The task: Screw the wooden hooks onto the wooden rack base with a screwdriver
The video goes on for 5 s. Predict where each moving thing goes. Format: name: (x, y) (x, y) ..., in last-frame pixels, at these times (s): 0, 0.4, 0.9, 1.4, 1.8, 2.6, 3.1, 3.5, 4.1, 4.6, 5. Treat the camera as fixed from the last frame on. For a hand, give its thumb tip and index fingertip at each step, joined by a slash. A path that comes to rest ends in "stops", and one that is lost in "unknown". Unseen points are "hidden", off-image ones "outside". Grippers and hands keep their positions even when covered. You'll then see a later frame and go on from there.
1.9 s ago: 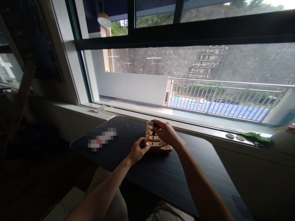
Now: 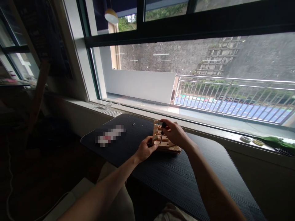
small black-handled screwdriver: (162, 132) (161, 130) (167, 124) stops
curved wooden hook: (165, 144) (163, 144) (167, 136) stops
left hand: (157, 145)/(157, 141) (156, 148)/(157, 135) (162, 138)/(163, 128) (161, 137)/(162, 131) stops
right hand: (163, 129)/(159, 122) (161, 127)/(158, 120) (168, 122)/(165, 116) (167, 124)/(165, 116) (168, 122)/(164, 115) stops

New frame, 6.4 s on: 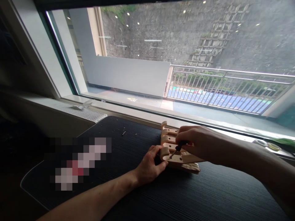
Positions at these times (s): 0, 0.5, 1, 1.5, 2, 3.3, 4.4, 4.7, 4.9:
right hand: (184, 144)/(179, 149) (179, 146)/(180, 152) (182, 144)/(182, 151) (179, 139)/(175, 143) (180, 137)/(176, 141) (182, 138)/(176, 142) (182, 137)/(179, 141) (184, 140)/(175, 142) (182, 139)/(176, 141)

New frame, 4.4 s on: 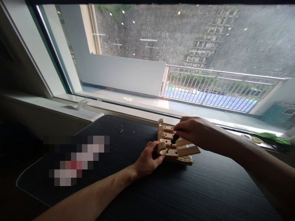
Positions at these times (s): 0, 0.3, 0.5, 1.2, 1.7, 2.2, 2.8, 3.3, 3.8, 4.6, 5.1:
right hand: (176, 131)/(174, 135) (178, 134)/(170, 136) (176, 133)/(171, 135) (177, 135)/(173, 138) (176, 135)/(171, 138) (174, 133)/(172, 137) (174, 134)/(169, 137) (176, 136)/(167, 139) (174, 134)/(169, 137) (174, 134)/(167, 135) (174, 133)/(170, 136)

